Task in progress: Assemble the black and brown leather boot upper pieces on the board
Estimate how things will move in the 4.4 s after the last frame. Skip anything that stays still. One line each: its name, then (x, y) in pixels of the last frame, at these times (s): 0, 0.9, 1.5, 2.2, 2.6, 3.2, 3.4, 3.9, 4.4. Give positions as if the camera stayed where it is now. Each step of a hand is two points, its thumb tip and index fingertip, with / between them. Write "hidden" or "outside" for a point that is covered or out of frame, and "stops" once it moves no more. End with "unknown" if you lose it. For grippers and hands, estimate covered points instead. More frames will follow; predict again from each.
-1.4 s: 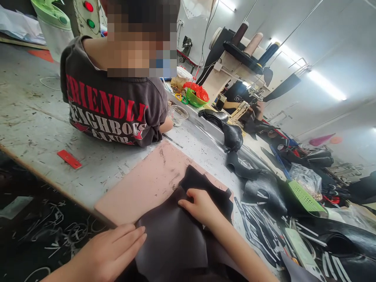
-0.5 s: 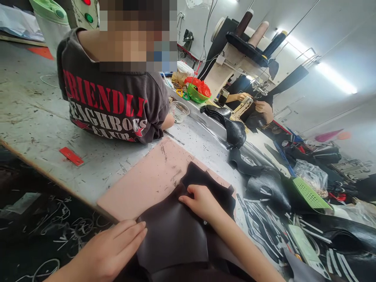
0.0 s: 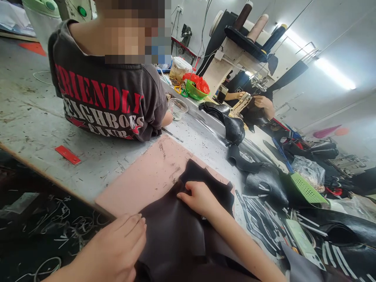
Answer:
brown leather boot upper: (179, 229) (178, 231) (177, 231) (178, 232) (180, 231) (185, 231) (189, 228) (191, 229) (194, 234)
left hand: (140, 247)/(151, 236) (130, 244)/(150, 238) (116, 252)/(141, 245) (121, 246)/(143, 238) (118, 253)/(145, 239) (148, 232)/(166, 213) (165, 221)/(171, 213) (169, 212)/(177, 193) (177, 208)/(178, 187)

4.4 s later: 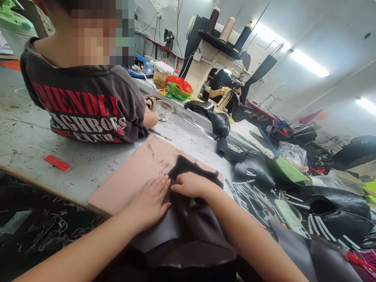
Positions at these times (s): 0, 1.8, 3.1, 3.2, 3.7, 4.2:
brown leather boot upper: (185, 222) (202, 187) (193, 183) (192, 180) (192, 179) (189, 177)
black fabric collar piece: (197, 169) (222, 167) (214, 162) stops
left hand: (168, 202)/(169, 183) (195, 212)/(188, 211) (190, 233)/(204, 227) (189, 230)/(203, 223) (208, 220)/(211, 203) (207, 205)/(210, 191)

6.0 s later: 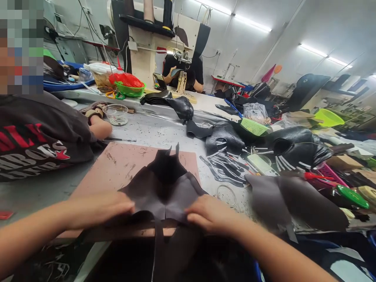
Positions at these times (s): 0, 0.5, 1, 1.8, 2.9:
brown leather boot upper: (164, 201) (167, 205) (166, 204) (162, 211) (162, 212)
black fabric collar piece: (167, 164) (169, 171) (167, 171) (152, 180) (152, 180)
left hand: (130, 207)/(135, 214) (140, 231)/(163, 219) (149, 229)/(164, 217) (146, 232)/(158, 211) (152, 224)/(160, 208)
right hand: (186, 224)/(179, 217) (177, 232)/(166, 218) (174, 223)/(166, 216) (172, 218)/(165, 206) (173, 221)/(161, 210)

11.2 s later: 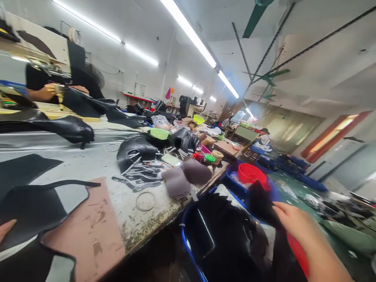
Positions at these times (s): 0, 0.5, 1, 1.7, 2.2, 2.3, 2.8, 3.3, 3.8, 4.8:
black leather upper with grey patches: (32, 227) (32, 227) (32, 227) (32, 227) (32, 227) (32, 227) (32, 227) outside outside outside
narrow black leather strip: hidden (132, 191) (110, 187) outside outside outside outside outside outside outside
right hand: (269, 207)/(263, 208) (137, 189)/(134, 191) (112, 187)/(110, 187) outside outside outside outside (63, 277)/(68, 279) outside (81, 259)/(87, 254)

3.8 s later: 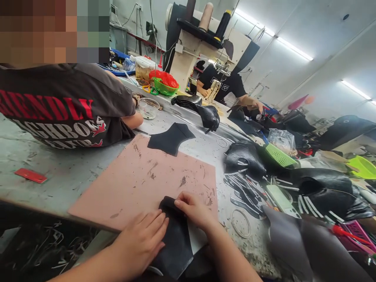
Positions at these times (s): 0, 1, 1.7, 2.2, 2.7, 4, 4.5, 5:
black leather upper with grey patches: (176, 244) (182, 239) (190, 234) (185, 236) (179, 216) outside (166, 270) (142, 264)
black fabric collar piece: (170, 139) (170, 139) (170, 139) (170, 139) (171, 135) (164, 186) (164, 194) (164, 194)
narrow black leather strip: (169, 203) (183, 206) (184, 203) (184, 204) (188, 200) hidden hidden hidden
left hand: (161, 238)/(169, 221) (162, 235)/(171, 221) (176, 232)/(183, 223) (168, 228)/(179, 220) (182, 159)/(179, 148) (129, 217)/(145, 218) (121, 270)/(138, 267) (102, 273)/(130, 265)
right hand: (175, 202)/(180, 206) (200, 208)/(204, 209) (200, 205)/(205, 208) (201, 221)/(195, 207) (153, 249)/(161, 229) (276, 271)/(265, 270) (150, 243)/(155, 249) (150, 236)/(154, 234)

